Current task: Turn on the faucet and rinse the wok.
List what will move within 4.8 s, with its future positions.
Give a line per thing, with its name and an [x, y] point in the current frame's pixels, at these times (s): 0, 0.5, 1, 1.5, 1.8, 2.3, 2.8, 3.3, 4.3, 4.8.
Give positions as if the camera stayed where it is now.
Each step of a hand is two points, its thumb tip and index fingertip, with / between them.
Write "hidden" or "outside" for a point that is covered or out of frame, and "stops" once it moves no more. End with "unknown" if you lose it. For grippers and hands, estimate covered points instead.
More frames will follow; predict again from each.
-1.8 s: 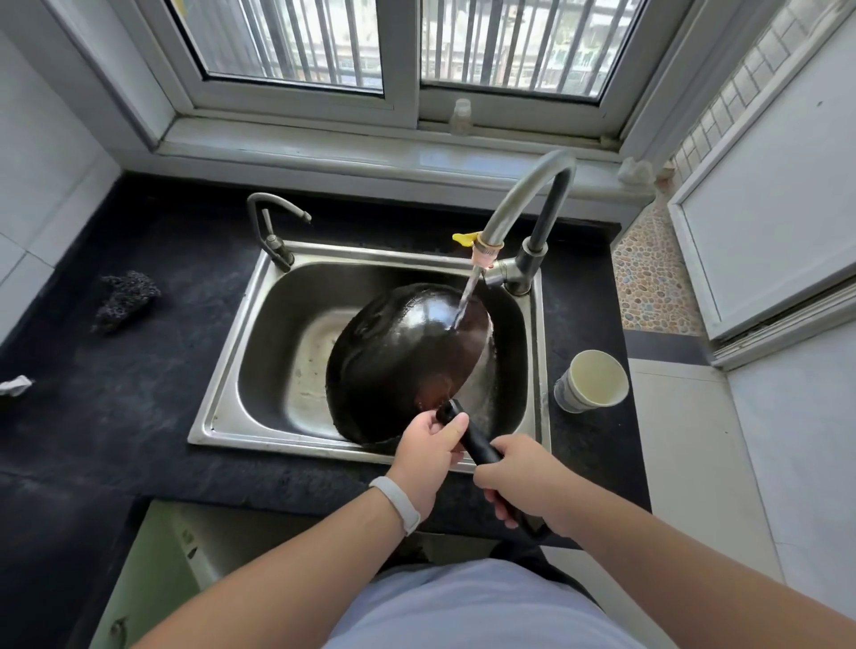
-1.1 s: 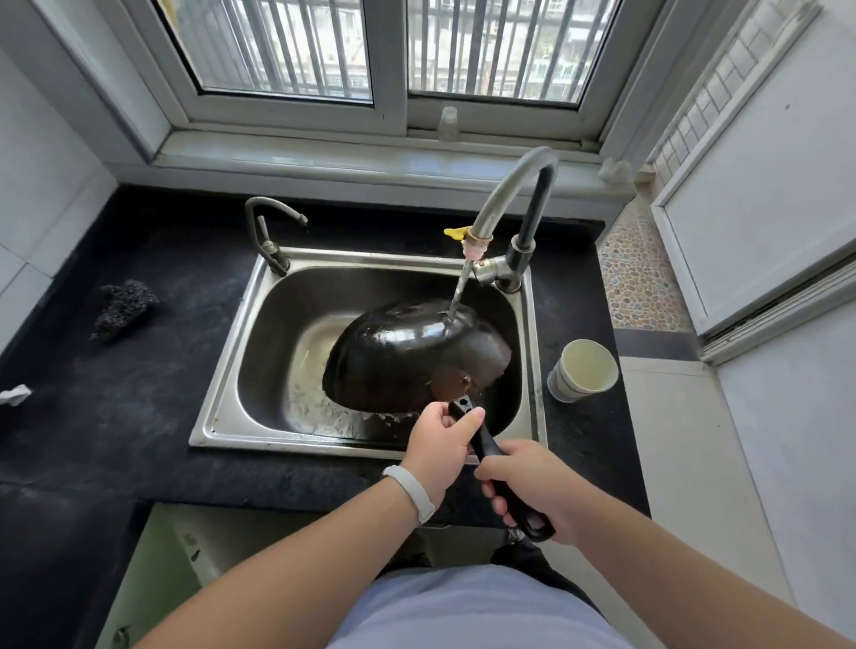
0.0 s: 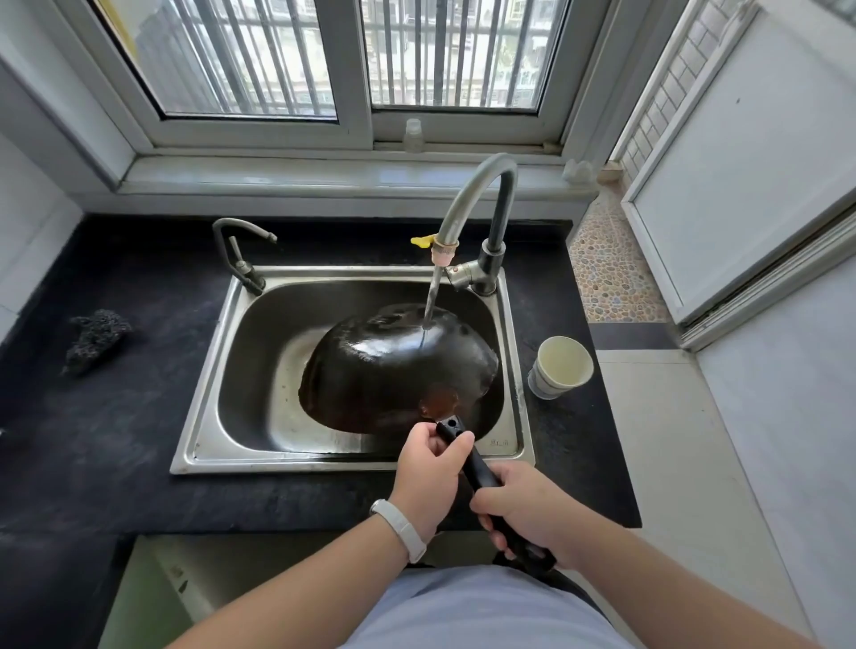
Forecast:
dark wok with black handle: [399, 369] [386, 367] [399, 380] [400, 373] [407, 361] [416, 354] [398, 363] [368, 369] [335, 351] [338, 365]
left hand: [467, 431]/[460, 433] [454, 428]/[448, 426] [469, 438]/[461, 439] [469, 428]/[456, 432] [472, 413]/[457, 420] [482, 412]/[464, 417] [462, 427]/[452, 423] [432, 426]/[426, 427] [404, 403]/[401, 405] [398, 410]/[397, 418]
right hand: [472, 505]/[470, 499] [463, 504]/[458, 499] [467, 513]/[469, 510] [459, 502]/[463, 495] [459, 479]/[463, 477] [465, 474]/[467, 473] [453, 500]/[456, 494] [445, 494]/[440, 486] [431, 462]/[432, 449] [428, 474]/[427, 462]

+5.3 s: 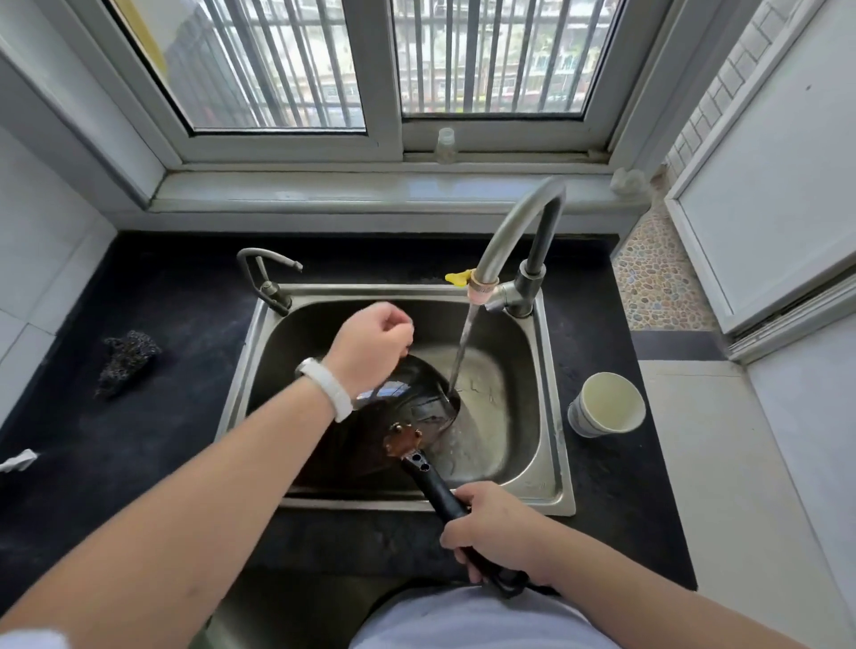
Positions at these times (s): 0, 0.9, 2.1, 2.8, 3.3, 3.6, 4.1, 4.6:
dark wok with black handle: [377, 418] [406, 403] [374, 404] [349, 402] [349, 395] [314, 411] [302, 410] [284, 443]
left hand: [407, 329]/[416, 331] [477, 290]/[485, 281] [460, 452]/[455, 465] [454, 449]/[443, 455] [461, 452]/[457, 478] [453, 487]/[448, 496] [437, 488]/[438, 494] [452, 485]/[441, 501]
right hand: [449, 542]/[452, 528] [473, 525]/[476, 509] [467, 532]/[470, 522] [464, 535]/[459, 516] [493, 520]/[490, 509] [490, 539]/[489, 524] [457, 539]/[475, 547] [479, 539]/[485, 528]

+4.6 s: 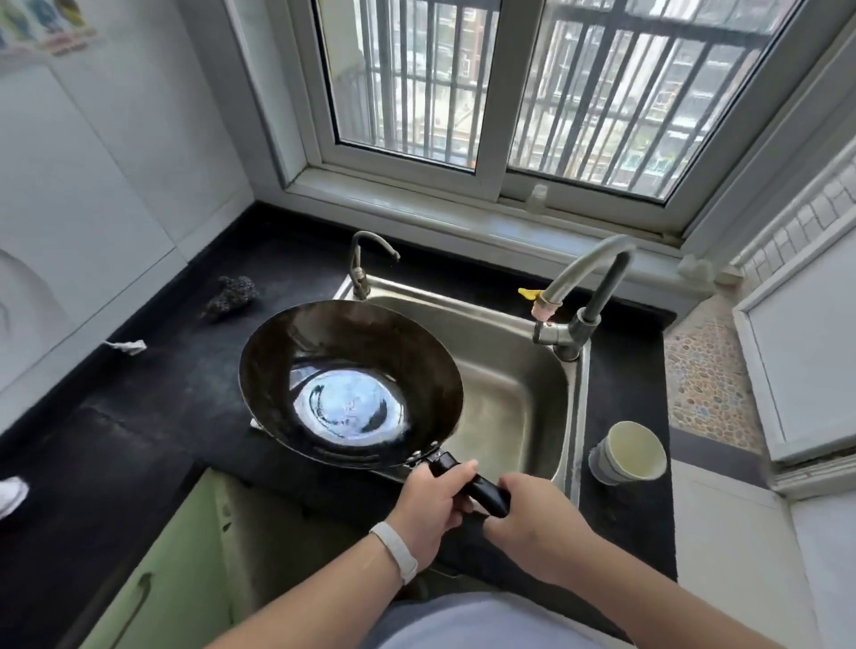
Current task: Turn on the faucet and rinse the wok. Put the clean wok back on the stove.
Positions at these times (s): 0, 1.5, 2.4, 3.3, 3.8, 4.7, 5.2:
dark wok with black handle: [350, 384] outside hidden hidden hidden hidden hidden
left hand: [475, 466]/[463, 476] outside unknown
right hand: [488, 516]/[494, 511] outside unknown

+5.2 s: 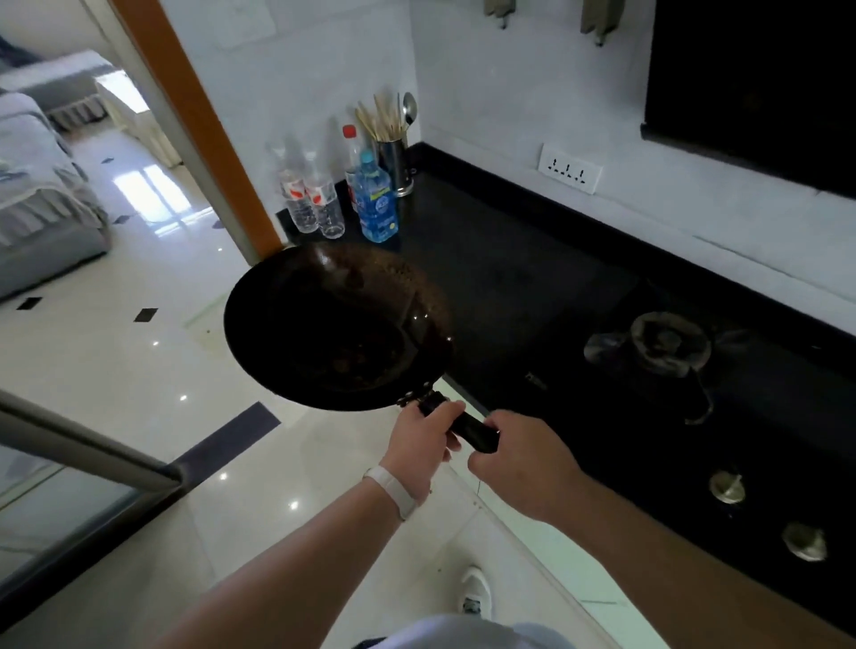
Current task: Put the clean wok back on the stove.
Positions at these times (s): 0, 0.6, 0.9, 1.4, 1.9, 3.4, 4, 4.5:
dark wok with black handle: [340, 327] [441, 256] [441, 237] [450, 222] [475, 226] [482, 229] [505, 232] [510, 231]
left hand: [458, 406]/[455, 415] [518, 341]/[509, 347] [494, 322]/[484, 326] [465, 305]/[452, 305] [475, 308]/[468, 305] [388, 282]/[398, 282] [384, 235]/[388, 235] [390, 219]/[390, 219]
right hand: [473, 453]/[480, 447] [515, 376]/[520, 372] [479, 345]/[487, 343] [439, 323]/[445, 325] [457, 318]/[466, 324] [409, 275]/[434, 273] [413, 246]/[431, 241] [422, 241]/[432, 235]

